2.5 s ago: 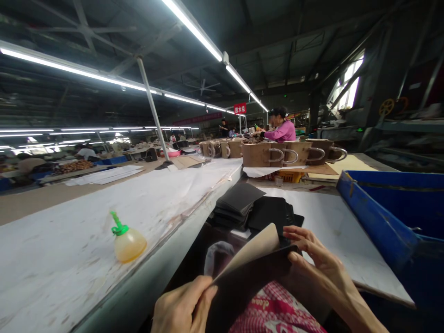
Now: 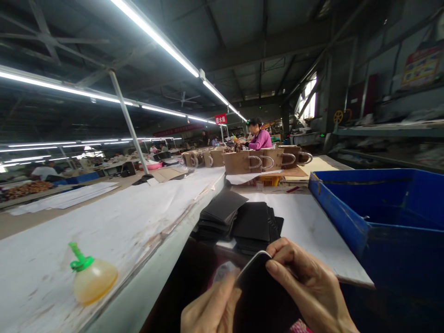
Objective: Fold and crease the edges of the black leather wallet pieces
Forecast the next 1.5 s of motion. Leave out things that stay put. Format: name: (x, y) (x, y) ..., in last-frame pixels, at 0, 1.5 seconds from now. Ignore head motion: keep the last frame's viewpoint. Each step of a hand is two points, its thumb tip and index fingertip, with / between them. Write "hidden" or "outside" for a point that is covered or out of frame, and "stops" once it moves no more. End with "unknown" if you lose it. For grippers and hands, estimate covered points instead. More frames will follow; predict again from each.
black leather piece with beige backing: (260, 301) (230, 298)
left hand: (232, 288)/(239, 270) (207, 276)/(213, 244)
right hand: (268, 260)/(278, 281) (234, 262)/(248, 272)

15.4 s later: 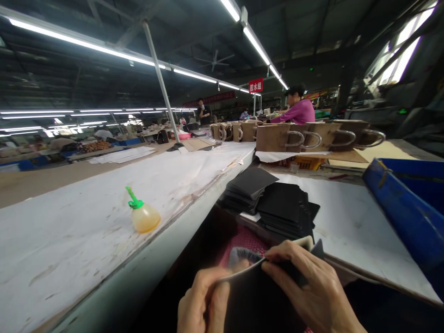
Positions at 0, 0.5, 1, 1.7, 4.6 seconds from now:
black leather piece with beige backing: (260, 298) (268, 296) (263, 296) (262, 264) (310, 287)
right hand: (266, 257)/(268, 262) (273, 250)/(270, 248) (265, 253)/(257, 261) (308, 248)/(307, 251) (327, 249)/(330, 270)

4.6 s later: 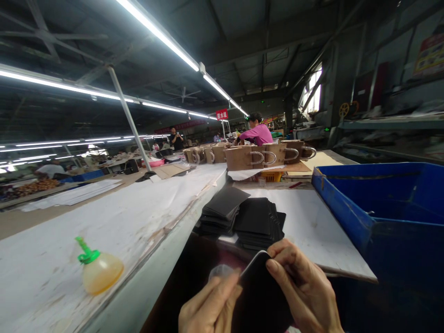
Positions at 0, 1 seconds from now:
black leather piece with beige backing: (262, 298) (224, 303)
left hand: (230, 285)/(239, 272) (175, 295)/(225, 278)

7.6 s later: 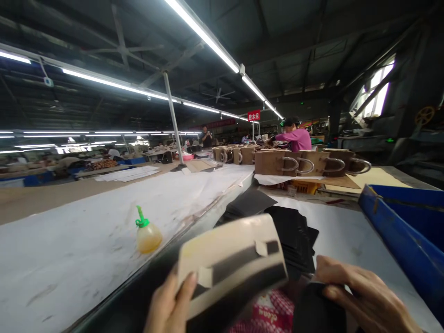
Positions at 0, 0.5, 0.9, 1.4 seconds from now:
beige panel with black stripes: (232, 264) (249, 279) (241, 269) (242, 271)
black leather sheet: (319, 310) (261, 325) (252, 314) (252, 316)
left hand: (207, 271)/(207, 260) (235, 293)/(230, 273) (237, 289)/(240, 264) (238, 297)/(241, 269)
right hand: (316, 284)/(314, 287) (263, 301)/(251, 291) (256, 282)/(242, 276) (258, 282)/(239, 279)

